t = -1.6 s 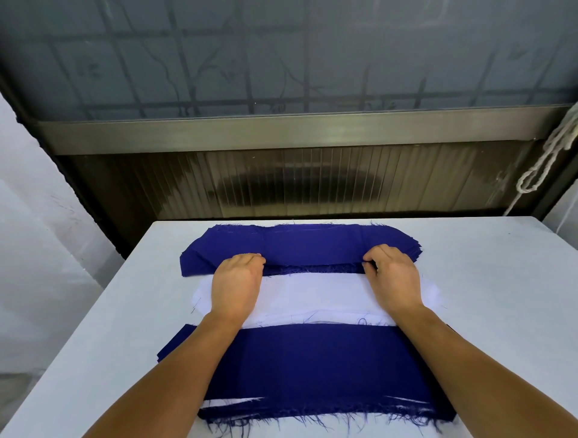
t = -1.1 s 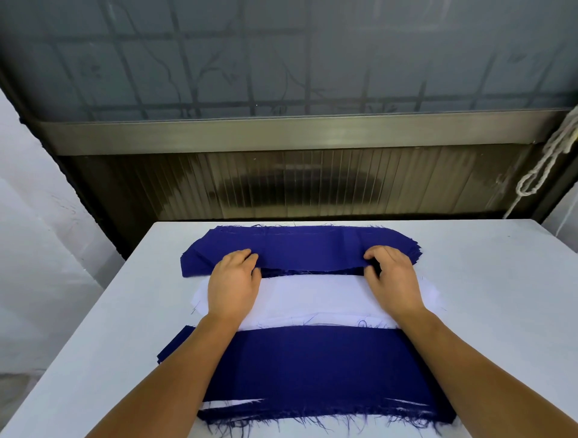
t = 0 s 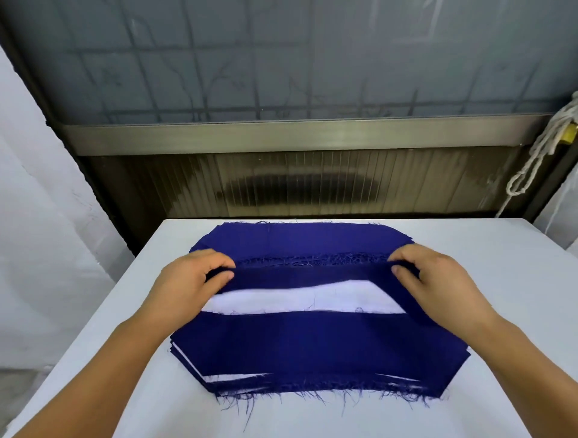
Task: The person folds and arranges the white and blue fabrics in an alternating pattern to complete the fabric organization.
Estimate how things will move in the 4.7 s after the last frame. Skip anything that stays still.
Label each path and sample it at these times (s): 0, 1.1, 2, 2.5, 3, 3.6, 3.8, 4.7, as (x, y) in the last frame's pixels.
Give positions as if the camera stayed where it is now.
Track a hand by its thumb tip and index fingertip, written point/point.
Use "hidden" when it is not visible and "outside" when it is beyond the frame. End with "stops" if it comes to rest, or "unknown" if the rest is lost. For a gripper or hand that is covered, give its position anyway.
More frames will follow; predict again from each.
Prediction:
blue fabric piece: (312, 275) (320, 344) (320, 347) (319, 344) (319, 344) (319, 344) (319, 344) hidden
white fabric piece: (312, 299) (312, 299) (312, 299) (312, 299) (320, 287) (320, 286) (320, 285) (310, 345)
left hand: (230, 273)/(237, 268) (234, 361)/(237, 361) (276, 331)/(266, 336) (279, 301)/(280, 279) (271, 304)/(276, 300) (263, 303)/(270, 295) (262, 296)/(267, 292) (231, 361)/(236, 363)
right hand: (397, 267)/(388, 264) (456, 366)/(426, 349) (375, 332)/(384, 338) (368, 302)/(362, 283) (375, 299)/(373, 300) (386, 297)/(381, 292) (389, 295)/(382, 292) (404, 356)/(389, 351)

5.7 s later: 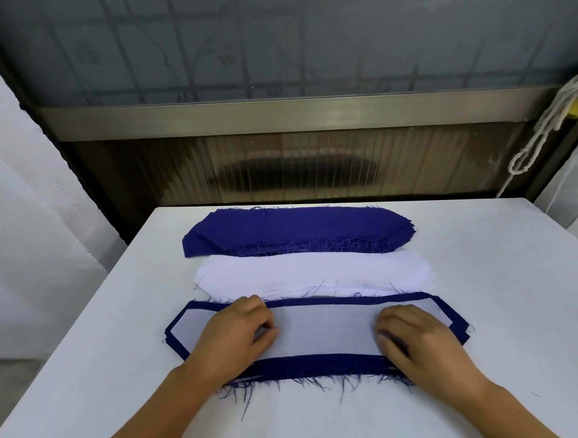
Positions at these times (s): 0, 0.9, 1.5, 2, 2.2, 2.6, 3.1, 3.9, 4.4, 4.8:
white fabric piece: (313, 273) (313, 273) (315, 270) (312, 289) (312, 323) (311, 283) (314, 326) stops
left hand: (276, 330)/(269, 331) (270, 292)/(274, 280) (267, 287)/(265, 287) (239, 282)/(248, 281) (236, 307)/(238, 306) (224, 295)/(226, 294) (235, 346)/(239, 344) (257, 327)/(243, 338) (257, 313)/(243, 322) (259, 251)/(261, 232)
right hand: (381, 335)/(379, 337) (371, 282)/(365, 282) (376, 280)/(369, 279) (390, 283)/(383, 281) (391, 297)/(389, 305) (409, 291)/(398, 289) (402, 337)/(392, 337) (384, 329)/(380, 329) (395, 318)/(400, 321) (368, 247)/(365, 230)

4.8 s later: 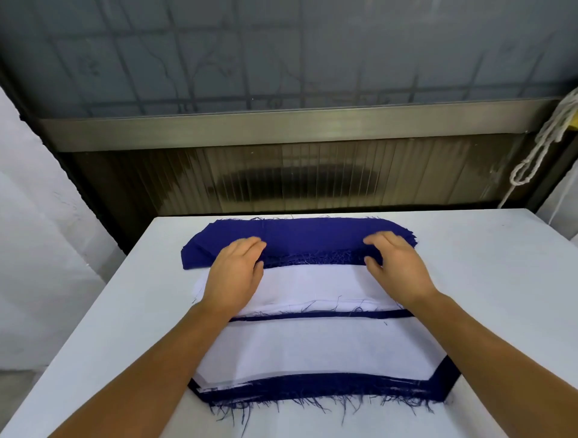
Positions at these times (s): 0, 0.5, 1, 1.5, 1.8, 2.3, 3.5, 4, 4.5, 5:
blue fabric piece: (302, 238) (302, 238) (301, 237) (303, 237) (307, 263) (312, 291) (319, 346) (319, 346) (315, 351) (315, 351)
left hand: (258, 263)/(261, 244) (255, 272)/(261, 254) (258, 261)/(259, 246) (254, 264)/(255, 260) (235, 262)/(234, 261) (228, 280)/(237, 275) (243, 381)/(233, 377) (282, 335)/(265, 343) (261, 288)/(262, 277) (261, 257)/(264, 238)
right hand: (369, 260)/(367, 242) (365, 252)/(361, 245) (367, 256)/(365, 256) (372, 252)/(366, 247) (383, 261)/(379, 259) (401, 275)/(394, 275) (409, 362)/(406, 361) (364, 336)/(370, 341) (378, 277)/(375, 273) (365, 253)/(358, 242)

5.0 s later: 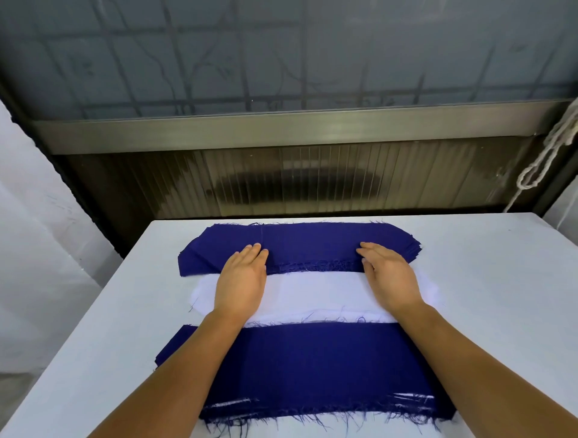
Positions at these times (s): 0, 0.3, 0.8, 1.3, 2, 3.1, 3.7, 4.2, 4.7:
blue fabric piece: (302, 244) (302, 244) (305, 245) (304, 244) (312, 344) (318, 359) stops
left hand: (261, 263)/(264, 244) (255, 279)/(262, 260) (257, 273)/(262, 269) (249, 272)/(254, 261) (219, 337)/(224, 338) (173, 383)/(208, 354) (162, 384)/(205, 354) (188, 393)/(216, 341) (253, 349)/(252, 337)
right hand: (367, 260)/(361, 249) (370, 256)/(365, 253) (371, 266)/(366, 261) (371, 263)/(364, 259) (400, 332)/(406, 345) (411, 365)/(401, 364) (409, 374)/(402, 372) (418, 360)/(407, 353) (416, 338)/(409, 328)

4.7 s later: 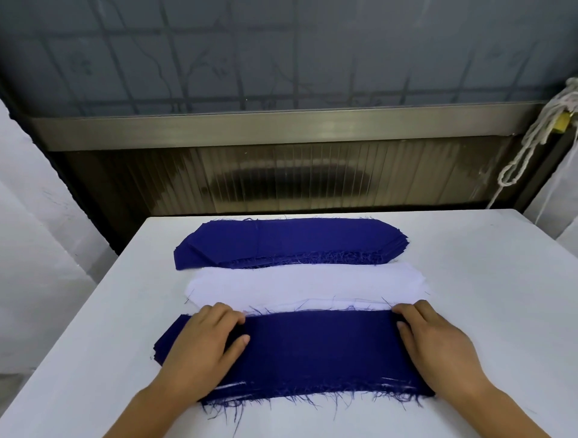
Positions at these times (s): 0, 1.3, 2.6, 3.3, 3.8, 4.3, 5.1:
white fabric piece: (307, 285) (308, 284) (303, 291) (308, 342) stops
left hand: (247, 335)/(246, 325) (266, 309)/(271, 305) (201, 294)/(215, 285) (202, 366)/(217, 355) (245, 345)/(249, 335) (235, 350)/(240, 336) (263, 304)/(265, 282)
right hand: (402, 324)/(395, 315) (360, 299)/(363, 302) (410, 281)/(397, 283) (409, 352)/(398, 352) (381, 335)/(377, 334) (387, 345)/(388, 342) (363, 300)/(359, 286)

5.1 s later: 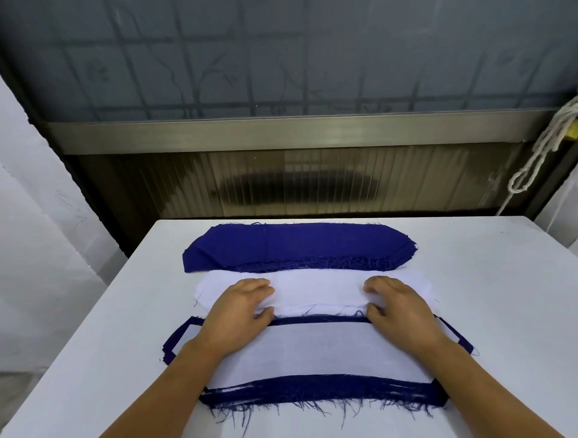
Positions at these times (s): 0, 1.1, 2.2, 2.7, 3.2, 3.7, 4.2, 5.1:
white fabric piece: (316, 290) (317, 288) (313, 294) (317, 349) stops
left hand: (271, 308)/(273, 286) (252, 299)/(257, 293) (227, 293)/(233, 291) (232, 369)/(240, 362) (241, 376)/(240, 366) (249, 341)/(242, 345) (260, 266)/(261, 249) (254, 284)/(260, 266)
right hand: (371, 306)/(366, 292) (382, 289)/(378, 292) (405, 287)/(397, 287) (406, 356)/(393, 356) (401, 367)/(394, 359) (388, 345)/(394, 351) (364, 263)/(359, 247) (364, 256)/(360, 253)

